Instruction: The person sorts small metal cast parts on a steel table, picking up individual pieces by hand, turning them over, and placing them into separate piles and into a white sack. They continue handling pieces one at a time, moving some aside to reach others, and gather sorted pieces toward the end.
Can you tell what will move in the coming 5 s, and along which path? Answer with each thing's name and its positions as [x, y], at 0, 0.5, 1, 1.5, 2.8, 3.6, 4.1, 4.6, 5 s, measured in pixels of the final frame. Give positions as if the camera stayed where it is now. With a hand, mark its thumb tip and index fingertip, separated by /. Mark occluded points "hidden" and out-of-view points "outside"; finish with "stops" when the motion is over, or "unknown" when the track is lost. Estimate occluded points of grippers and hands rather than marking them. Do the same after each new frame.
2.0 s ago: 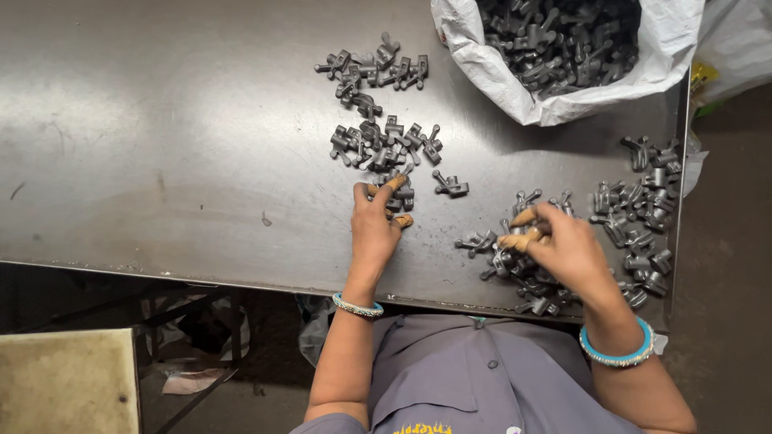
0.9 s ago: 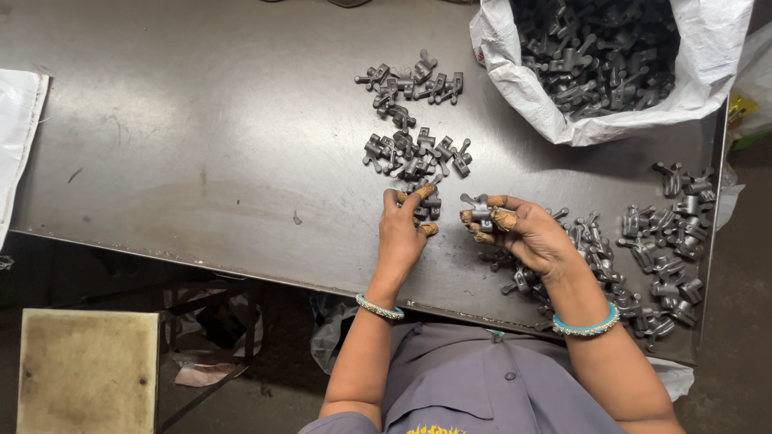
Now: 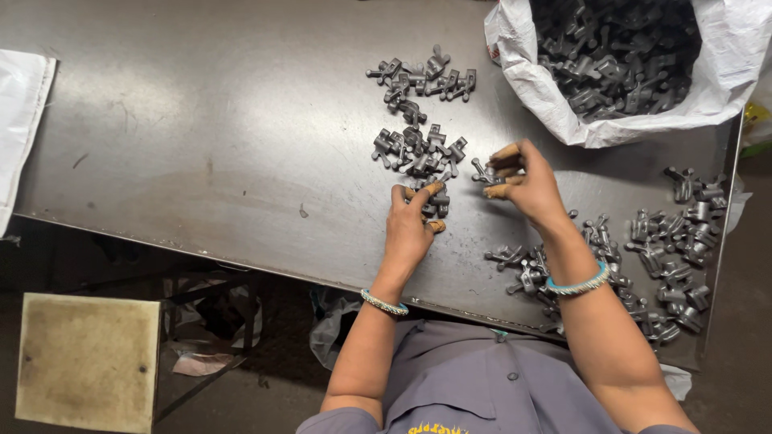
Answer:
grey metal cast part: [455, 151] [455, 151] [452, 147] [476, 187] hidden hidden hidden hidden hidden
grey metal cast part: hidden hidden hidden hidden hidden [461, 227] [485, 212] [492, 201] [542, 124]
left hand: [430, 226]/[435, 187] [428, 226]/[433, 185] [434, 208]/[415, 157] [438, 219]/[436, 166] [443, 233]/[415, 187] [430, 194]/[420, 164] [428, 205]/[420, 171] stops
right hand: [480, 189]/[491, 154] [503, 183]/[489, 169] [452, 165]/[434, 120] [476, 182]/[472, 168] [457, 190]/[459, 170] [492, 184]/[500, 150] [486, 223]/[497, 194] [504, 202]/[492, 182] [530, 165]/[532, 133]

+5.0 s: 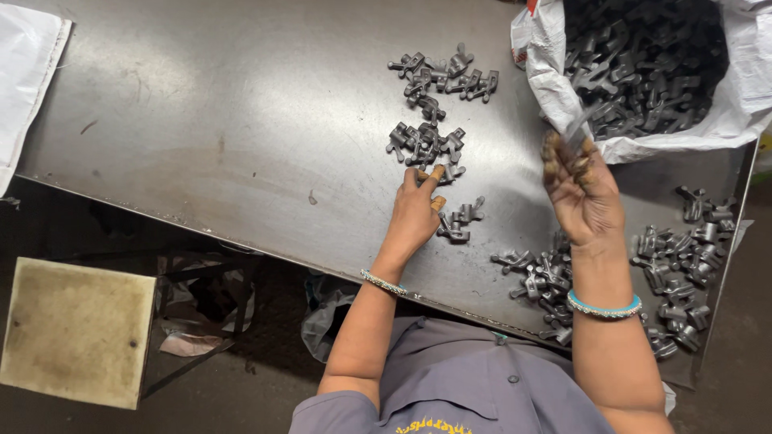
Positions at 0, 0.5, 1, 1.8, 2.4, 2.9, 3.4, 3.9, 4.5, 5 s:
grey metal cast part: [470, 212] [465, 221] [486, 214] hidden hidden hidden hidden hidden hidden hidden
grey metal cast part: [452, 174] [452, 174] [452, 174] [457, 174] [481, 185] hidden hidden hidden hidden hidden
grey metal cast part: [452, 142] [452, 142] [452, 142] [452, 142] [452, 142] [458, 150] [481, 184] [500, 220] [505, 225] hidden
left hand: [442, 199]/[442, 166] [440, 211]/[445, 184] [459, 228]/[452, 212] [424, 180]/[418, 120] [420, 184]/[421, 129] [416, 182]/[422, 127] [413, 181]/[422, 128] [414, 188]/[424, 132] stops
right hand: [559, 169]/[562, 137] [473, 228]/[467, 204] [504, 212]/[496, 190] [429, 189]/[462, 152] [484, 186]/[479, 168] [436, 167]/[437, 117] [457, 191]/[461, 169] [518, 221]/[503, 207] [511, 220]/[493, 212] [442, 259]/[449, 219]

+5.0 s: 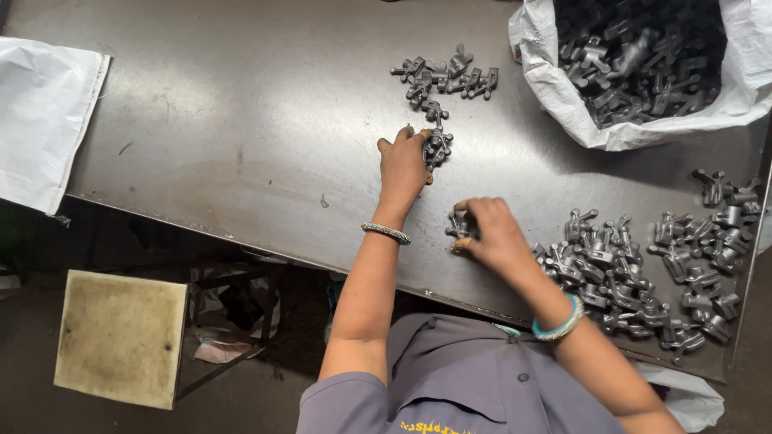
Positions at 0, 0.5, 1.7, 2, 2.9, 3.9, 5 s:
grey metal cast part: [463, 224] [496, 214] hidden hidden hidden hidden hidden
grey metal cast part: [439, 147] [450, 161] [507, 173] [534, 175] hidden hidden hidden
grey metal cast part: hidden hidden [446, 208] [446, 208] [446, 208] [446, 208] [493, 219]
grey metal cast part: hidden hidden hidden hidden [469, 117] [468, 147] [468, 147]
grey metal cast part: hidden hidden hidden hidden [448, 93] [445, 134] [445, 134]
left hand: [424, 179]/[431, 126] [436, 194]/[442, 142] [452, 87]/[408, 38] [501, 51]/[472, 12] [496, 121]/[491, 96] [421, 195]/[411, 175] [472, 208]/[474, 195]
right hand: [453, 242]/[457, 204] [507, 205]/[496, 199] [493, 185]/[492, 150] [541, 164]/[534, 155] [487, 220]/[472, 187] [471, 200]/[454, 180] [509, 209]/[491, 207]

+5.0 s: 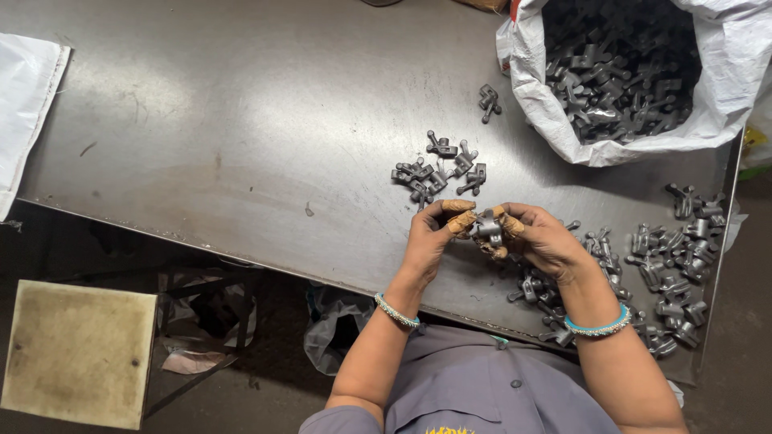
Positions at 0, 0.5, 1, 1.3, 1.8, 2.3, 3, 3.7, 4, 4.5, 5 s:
grey metal cast part: [474, 180] [477, 177] [488, 205] [495, 199] hidden hidden hidden hidden hidden hidden hidden
grey metal cast part: [463, 160] [463, 160] [463, 160] [463, 160] [463, 160] [486, 174] hidden hidden hidden hidden hidden
grey metal cast part: [442, 147] [442, 147] [442, 147] [442, 147] [442, 147] [442, 147] [444, 144] [498, 177] [553, 129] hidden hidden
grey metal cast part: [435, 181] [435, 181] [435, 181] [435, 181] [435, 181] [435, 181] [435, 181] [435, 181] [435, 181] [465, 194] [475, 207]
left hand: [468, 219]/[470, 206] [446, 222]/[395, 159] [446, 235]/[409, 182] [457, 242]/[425, 187] [445, 236]/[426, 187] [442, 235]/[426, 189] [443, 233]/[427, 184] [438, 236]/[426, 189] [443, 235]/[427, 188] [448, 237]/[430, 188] [456, 215]/[456, 202]
right hand: [505, 220]/[486, 217] [488, 187]/[485, 159] [492, 212]/[481, 189] [505, 196]/[491, 185] [499, 144]/[497, 124] [470, 189]/[477, 171] [437, 154]/[431, 126] [506, 169]/[498, 156] [560, 123]/[562, 100] [452, 199]/[448, 176] [488, 190]/[480, 176]

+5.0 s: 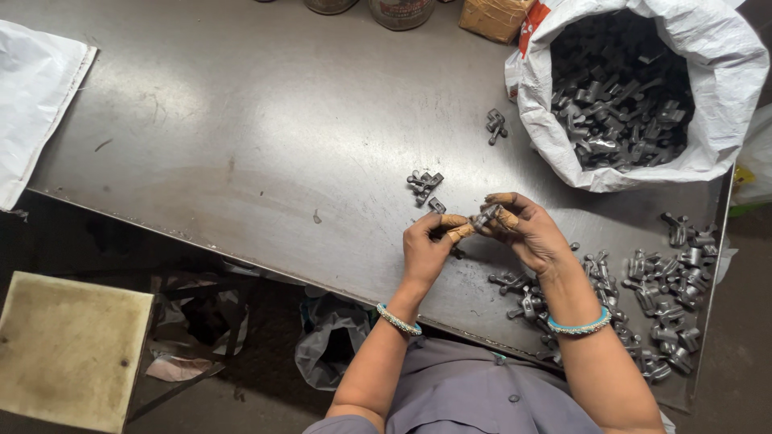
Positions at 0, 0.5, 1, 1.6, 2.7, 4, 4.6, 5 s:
grey metal cast part: [453, 242] [457, 246] [480, 238] [520, 217] hidden hidden hidden hidden
grey metal cast part: [417, 186] [417, 186] [413, 182] [412, 187] [581, 140] hidden hidden hidden
grey metal cast part: [432, 182] [432, 182] [432, 182] [430, 181] [423, 183] [519, 211] hidden hidden
grey metal cast part: [437, 207] [437, 207] [437, 207] [437, 207] [437, 207] [457, 220] [467, 222] [475, 229]
left hand: [461, 229]/[462, 217] [422, 208]/[417, 188] [435, 184]/[411, 163] [438, 181]/[427, 178] [422, 203]/[419, 193] [446, 224]/[457, 209] [431, 215]/[430, 198] [441, 224]/[440, 198]
right hand: [494, 206]/[486, 194] [464, 244]/[448, 230] [473, 248]/[474, 225] [540, 210]/[525, 202] [590, 174]/[573, 146] [533, 206]/[519, 188] [452, 241]/[478, 210] [470, 239]/[492, 214]

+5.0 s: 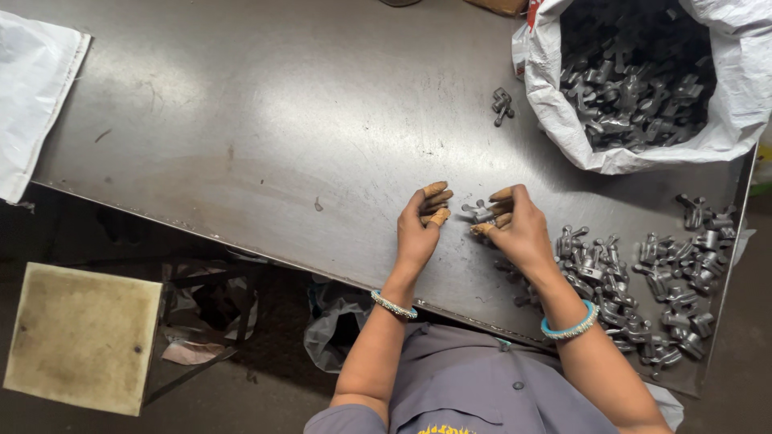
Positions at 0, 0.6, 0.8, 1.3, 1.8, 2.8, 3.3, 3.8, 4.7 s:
grey metal cast part: [480, 216] [506, 230] [514, 229] [544, 197] hidden hidden hidden hidden hidden
grey metal cast part: [502, 106] [502, 106] [502, 106] [502, 106] [494, 105] [530, 210] [580, 258] hidden hidden
heap of metal cast parts: [586, 280] [586, 280] [586, 280] [586, 280] [586, 280] [586, 280] [586, 280] [586, 280] [617, 332]
left hand: [446, 210]/[444, 184] [490, 224]/[488, 192] [492, 226]/[489, 192] [478, 270]/[475, 247] [476, 268]/[468, 245] [481, 279]/[476, 253] [473, 287]/[473, 262] [512, 325]/[510, 272] [514, 345]/[617, 299]
right hand: [475, 225]/[498, 199] [516, 238]/[516, 221] [528, 231]/[519, 218] [564, 199]/[551, 178] [486, 103]/[480, 75] [518, 226]/[543, 199] [607, 263]/[594, 246] [687, 242]/[716, 203] [571, 374]/[619, 341]

